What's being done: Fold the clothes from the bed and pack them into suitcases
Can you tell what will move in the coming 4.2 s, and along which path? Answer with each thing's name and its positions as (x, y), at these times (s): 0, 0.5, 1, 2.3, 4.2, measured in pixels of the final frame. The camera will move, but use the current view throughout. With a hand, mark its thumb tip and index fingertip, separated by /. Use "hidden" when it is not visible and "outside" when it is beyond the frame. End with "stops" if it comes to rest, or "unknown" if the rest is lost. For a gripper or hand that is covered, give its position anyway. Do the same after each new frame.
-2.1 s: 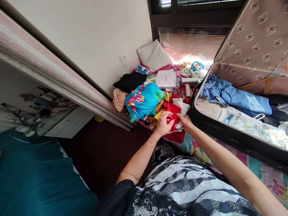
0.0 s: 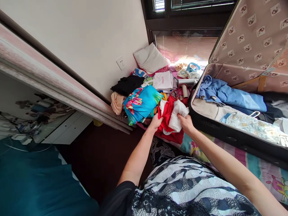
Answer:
white and pale blue cloth: (179, 115) (272, 91) (249, 123) stops
bright red garment: (167, 114) (171, 114) (171, 114) (171, 115) (178, 117)
left hand: (167, 117)/(164, 111) (167, 117)/(164, 113) (167, 117)/(164, 113) (162, 117)/(161, 112) (168, 117)/(170, 115)
right hand: (176, 114)/(175, 112) (264, 100)/(270, 94) (270, 108)/(261, 107) (173, 115)/(173, 114) (177, 120)/(177, 115)

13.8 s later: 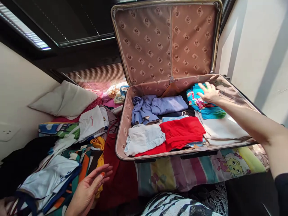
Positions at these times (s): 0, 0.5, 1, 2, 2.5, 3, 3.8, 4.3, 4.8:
white and blue jersey: (49, 180) (49, 180) (57, 175) (44, 185) (157, 150) (166, 109) (172, 105) (168, 105) (168, 105)
left hand: (107, 170)/(109, 166) (87, 179)/(91, 173) (72, 180)/(62, 170) outside/(15, 185) (115, 174)/(120, 146) (157, 102)/(158, 104) (171, 113)/(171, 103) (160, 120)/(163, 117) (30, 173)/(15, 168)

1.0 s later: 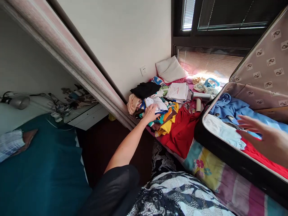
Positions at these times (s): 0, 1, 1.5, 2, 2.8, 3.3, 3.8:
white and blue jersey: (155, 106) (172, 105) (276, 144) outside (267, 127) (265, 123) (265, 123)
left hand: (158, 114)/(157, 105) (165, 96)/(167, 96) (224, 129)/(220, 118) (275, 110)/(266, 113) (257, 133)/(263, 123) (254, 128)/(259, 128) (150, 96)/(147, 89)

